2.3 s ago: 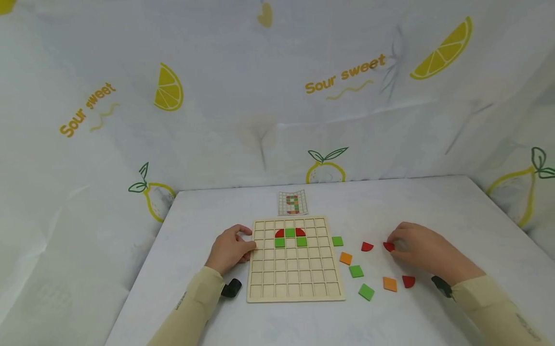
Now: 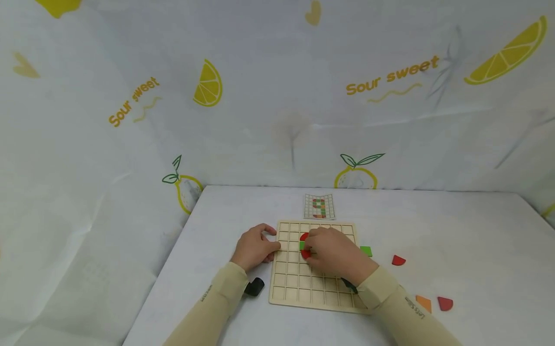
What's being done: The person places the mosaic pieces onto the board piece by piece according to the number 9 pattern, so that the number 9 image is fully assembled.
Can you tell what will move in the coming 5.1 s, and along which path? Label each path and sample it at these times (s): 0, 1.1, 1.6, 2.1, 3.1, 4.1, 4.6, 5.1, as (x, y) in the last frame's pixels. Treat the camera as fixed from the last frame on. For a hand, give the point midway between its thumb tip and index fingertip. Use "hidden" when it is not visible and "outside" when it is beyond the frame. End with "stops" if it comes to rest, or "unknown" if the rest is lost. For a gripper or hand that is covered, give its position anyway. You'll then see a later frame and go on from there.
green square tile: (366, 251) (366, 251) (366, 251) (366, 251) (366, 251) (366, 250) (369, 248) (339, 248)
right hand: (316, 260) (316, 260) (315, 260) (315, 260) (374, 255) (377, 256) (379, 254) (350, 253)

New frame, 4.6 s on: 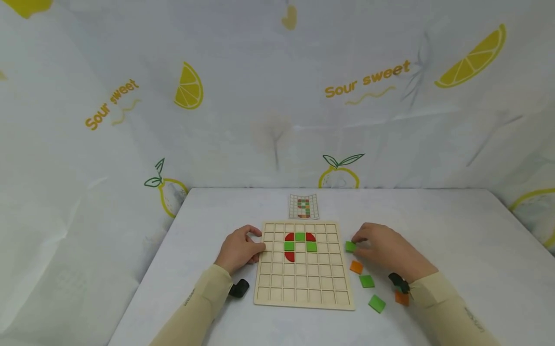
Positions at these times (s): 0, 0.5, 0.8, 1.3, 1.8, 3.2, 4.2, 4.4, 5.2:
green square tile: (350, 246) (322, 247) (309, 250) (301, 255) stops
orange square tile: (356, 267) (356, 267) (356, 267) (356, 267) (356, 267) (356, 267) (355, 264) (355, 261) (326, 250)
right hand: (360, 251) (332, 251) (319, 254) (314, 259) (314, 259) (341, 254) (364, 271) (364, 269) (334, 256)

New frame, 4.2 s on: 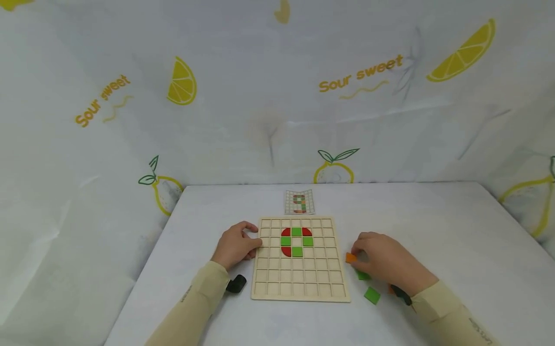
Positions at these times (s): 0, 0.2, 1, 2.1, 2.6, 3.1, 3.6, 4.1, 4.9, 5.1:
orange square tile: (351, 258) (351, 255) (322, 245) (308, 251) stops
green square tile: (362, 275) (362, 275) (362, 275) (362, 275) (362, 275) (362, 275) (362, 275) (362, 275) (346, 260) (334, 258)
right hand: (360, 264) (359, 262) (330, 251) (318, 254) (318, 254) (322, 252) (375, 269) (372, 277) (354, 264) (341, 261)

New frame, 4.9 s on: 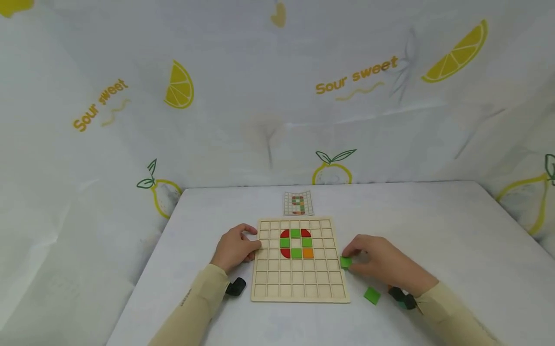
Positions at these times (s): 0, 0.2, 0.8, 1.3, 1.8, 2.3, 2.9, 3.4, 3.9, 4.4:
green square tile: (345, 261) (333, 260) (311, 262) stops
green square tile: (372, 295) (372, 295) (372, 295) (372, 295) (372, 295) (372, 295) (372, 295) (371, 292) (363, 283) (335, 274)
right hand: (353, 265) (340, 263) (316, 265) (315, 266) (316, 267) (342, 274) (377, 300) (380, 300) (372, 290) (343, 279)

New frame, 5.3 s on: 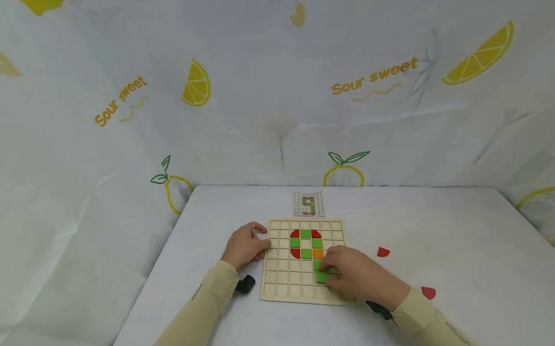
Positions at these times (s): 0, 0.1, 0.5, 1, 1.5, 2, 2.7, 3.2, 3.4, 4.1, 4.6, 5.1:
red quarter-circle tile: (428, 292) (428, 292) (428, 292) (428, 292) (428, 292) (428, 292) (428, 292) (429, 292) (428, 291) (393, 274) (346, 275) (325, 282)
right hand: (330, 281) (329, 282) (329, 283) (330, 283) (365, 288) (409, 298) (439, 299) (433, 298) (434, 297) (398, 281) (349, 283) (330, 291)

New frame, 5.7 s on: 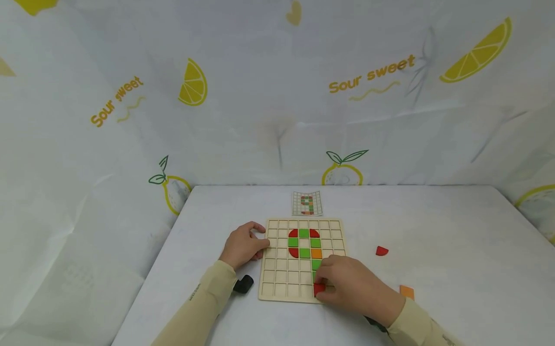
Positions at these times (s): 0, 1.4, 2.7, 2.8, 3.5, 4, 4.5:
orange square tile: (407, 292) (407, 292) (406, 291) (406, 291) (391, 282) (352, 267) (328, 265)
right hand: (324, 295) (326, 296) (419, 298) (419, 299) (404, 289) (363, 275) (337, 272)

